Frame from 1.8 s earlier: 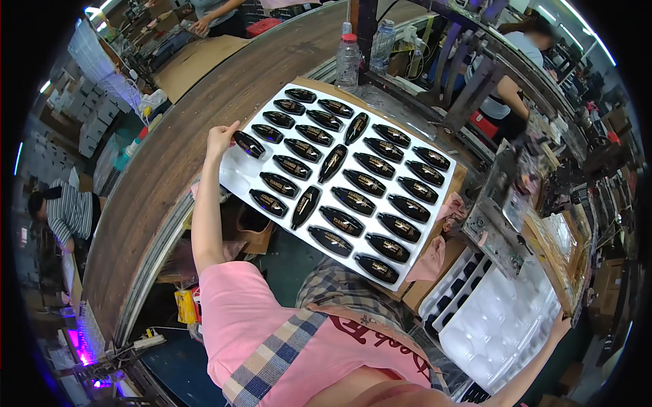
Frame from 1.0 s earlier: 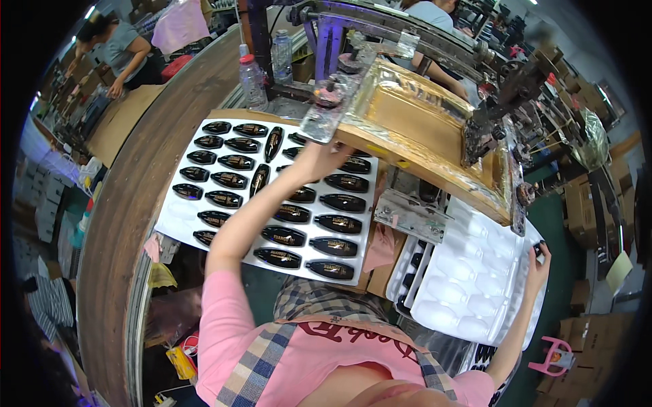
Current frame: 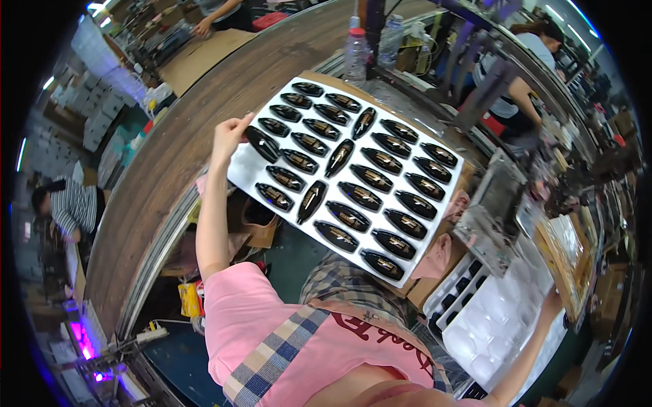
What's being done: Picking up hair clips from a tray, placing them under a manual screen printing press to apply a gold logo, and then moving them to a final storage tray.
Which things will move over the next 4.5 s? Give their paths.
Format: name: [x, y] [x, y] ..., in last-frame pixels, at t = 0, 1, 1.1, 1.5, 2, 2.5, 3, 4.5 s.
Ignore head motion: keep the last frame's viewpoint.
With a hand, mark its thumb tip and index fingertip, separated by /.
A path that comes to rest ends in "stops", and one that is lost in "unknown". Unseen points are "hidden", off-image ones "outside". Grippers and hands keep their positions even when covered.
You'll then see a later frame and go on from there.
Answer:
white molded plastic tray: [341, 175] [341, 175] [341, 175] [341, 175] [341, 175] [341, 175] [336, 171] [180, 167]
black oval hair clip: [262, 143] [251, 156] stops
black oval hair clip: [506, 231] [502, 222] [502, 222] [502, 222] [312, 145] [240, 168] stops
black oval hair clip: hidden hidden [572, 320] [545, 278] [506, 217] stops
left hand: [250, 115]/[250, 128] [349, 122]/[344, 122] [424, 148]/[423, 140] [515, 162]/[519, 155] [298, 119]/[297, 114] [224, 154]/[224, 154] [216, 159]/[226, 158] [135, 237]/[139, 229]
right hand: [558, 280]/[565, 276] [570, 315]/[574, 314] [572, 316]/[577, 315] [537, 284]/[545, 278] [504, 239]/[516, 219] [419, 335]/[431, 308] [412, 293]/[409, 280] [263, 160]/[258, 155]

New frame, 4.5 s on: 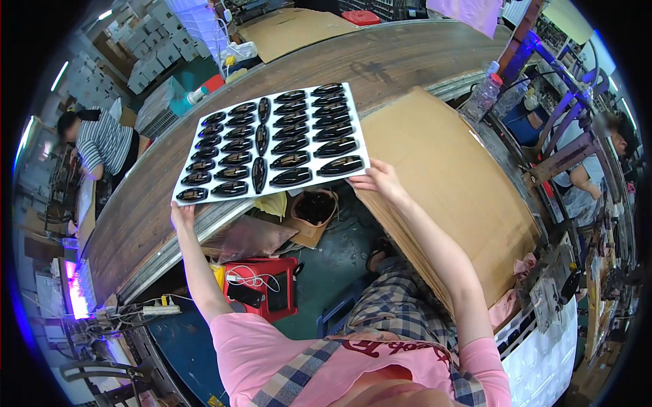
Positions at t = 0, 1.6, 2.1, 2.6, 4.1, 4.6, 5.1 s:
white molded plastic tray: [265, 142] [304, 92] [334, 166] stops
white molded plastic tray: [540, 361] [540, 361] [540, 361] [540, 361] [556, 347] [522, 156] [453, 227]
left hand: [172, 201]/[179, 193] [241, 166]/[252, 163] [255, 157]/[267, 157] [478, 333]/[476, 336] [502, 340]/[517, 295] [354, 210]/[337, 179] [335, 214]/[342, 209]
right hand: [368, 168]/[359, 159] [426, 265]/[414, 260] [444, 304]/[433, 296] [483, 368]/[476, 352] [458, 364]/[463, 353] [465, 349]/[460, 351] [488, 340]/[489, 318]

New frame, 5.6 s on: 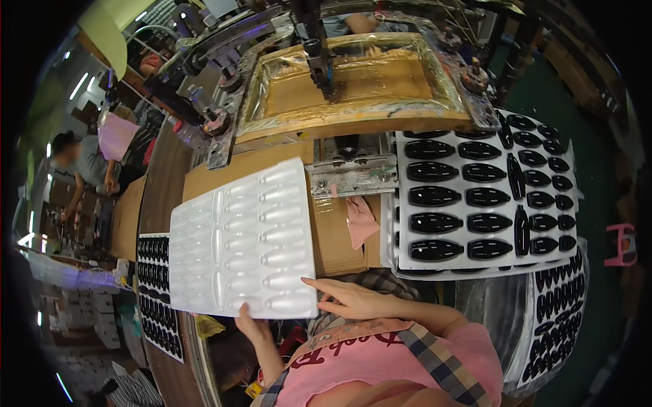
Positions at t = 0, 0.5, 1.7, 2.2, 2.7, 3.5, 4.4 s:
white molded plastic tray: [239, 246] [254, 229] [252, 223] [255, 227] [253, 227] [253, 225] [248, 223]
black oval hair clip: [436, 249] [436, 249] [436, 249] [429, 251] [407, 208] [382, 191] [450, 178]
left hand: [245, 306]/[241, 297] [273, 281]/[283, 279] [280, 195]/[271, 180] [286, 164]/[273, 153] [295, 173]/[291, 163] [295, 171]/[291, 162] [299, 182]/[297, 171]
right hand: [323, 307]/[309, 277] [334, 280]/[335, 253] [339, 271]/[343, 247] [429, 267]/[432, 245] [403, 225]/[405, 193] [380, 208]/[382, 174] [440, 198]/[444, 156]

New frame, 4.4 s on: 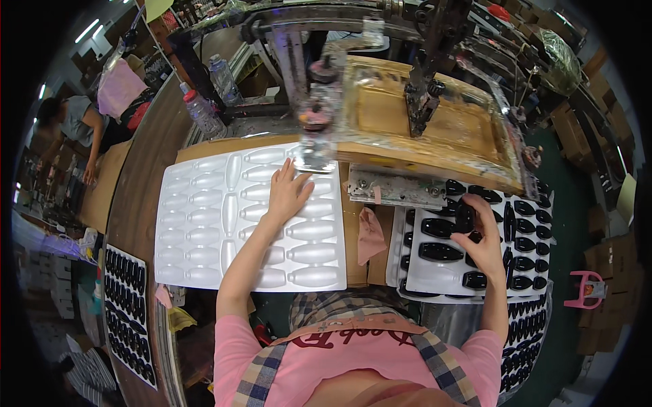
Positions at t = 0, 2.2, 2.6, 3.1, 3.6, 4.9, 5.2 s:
black oval hair clip: [465, 217] hidden hidden [309, 147] [314, 166] [310, 170] [310, 170]
black oval hair clip: [440, 251] [460, 237] [474, 196] hidden hidden [308, 187] [309, 191]
black oval hair clip: [445, 206] [445, 206] [445, 206] hidden hidden [440, 208] [460, 198]
left hand: [310, 187]/[310, 175] [290, 150]/[287, 144] [356, 110]/[356, 100] [283, 138]/[286, 139] [292, 163]/[288, 162] [291, 175]/[288, 183] [287, 170]/[277, 172]
right hand: [456, 234]/[468, 199] [453, 249]/[464, 229] [460, 200]/[466, 174] [422, 183]/[427, 163] [441, 240]/[446, 217] [444, 215]/[451, 195] [460, 215]/[469, 193]

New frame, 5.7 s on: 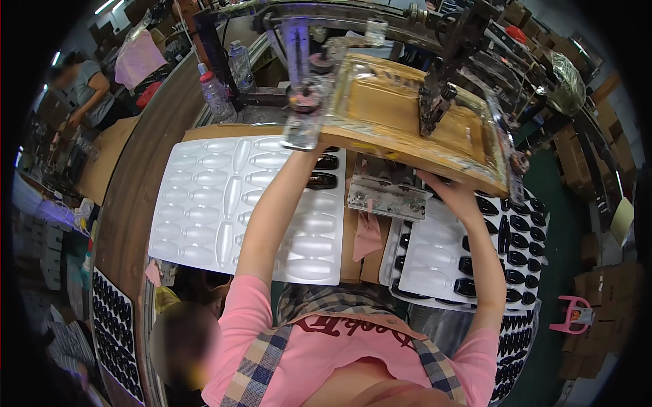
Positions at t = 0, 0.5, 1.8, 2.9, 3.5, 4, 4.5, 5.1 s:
black oval hair clip: [399, 173] [313, 191] [315, 178] stops
black oval hair clip: [445, 190] [445, 190] [445, 190] [445, 190] [306, 230] [311, 244] stops
black oval hair clip: hidden hidden hidden [463, 191] hidden hidden [403, 173] [311, 114]
left hand: [367, 107]/[368, 103] [288, 182]/[290, 183] [282, 174]/[282, 174] [369, 121]/[370, 115] [278, 224]/[274, 216] [286, 246]/[284, 238] [353, 149]/[354, 140] [297, 105]/[301, 104]
right hand: [420, 180]/[429, 158] [449, 195]/[455, 182] [449, 191]/[453, 174] [451, 200]/[463, 178] [436, 188]/[442, 178] [454, 174]/[455, 158] [463, 179]/[471, 159] [397, 181]/[406, 160]

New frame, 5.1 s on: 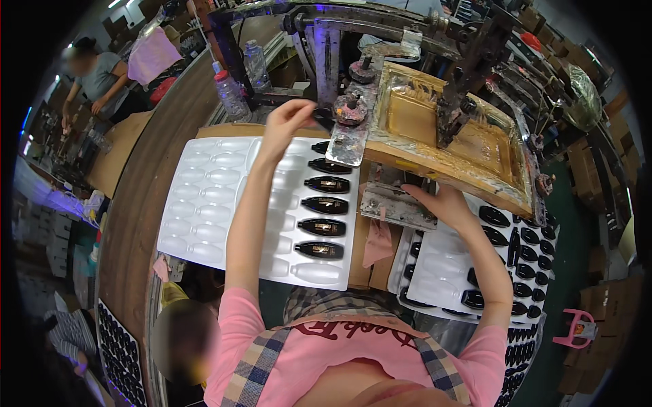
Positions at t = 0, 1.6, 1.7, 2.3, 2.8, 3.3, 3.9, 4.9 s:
black oval hair clip: [324, 118] [283, 148] stops
black oval hair clip: [428, 185] [344, 132] [333, 131] [285, 162] stops
black oval hair clip: [473, 299] [429, 189] [430, 189] [421, 184] [413, 180] [286, 162] [281, 181] [281, 181]
black oval hair clip: [474, 277] hidden hidden [481, 278] [476, 205] hidden hidden [275, 197]
black oval hair clip: [483, 256] [483, 256] [483, 256] [483, 256] [483, 256] [487, 248] [491, 240] hidden
left hand: [310, 108]/[314, 107] [325, 106]/[329, 102] [310, 108]/[314, 104] [265, 157]/[262, 152] [385, 133]/[387, 122] [265, 149]/[267, 148] [302, 149]/[298, 142] [254, 188]/[254, 185]
right hand: [409, 190]/[419, 168] [421, 189]/[431, 168] [421, 191]/[430, 169] [481, 288]/[491, 268] [465, 210]/[478, 186] [456, 205]/[465, 182] [492, 257]/[503, 240] [482, 221]/[493, 205]

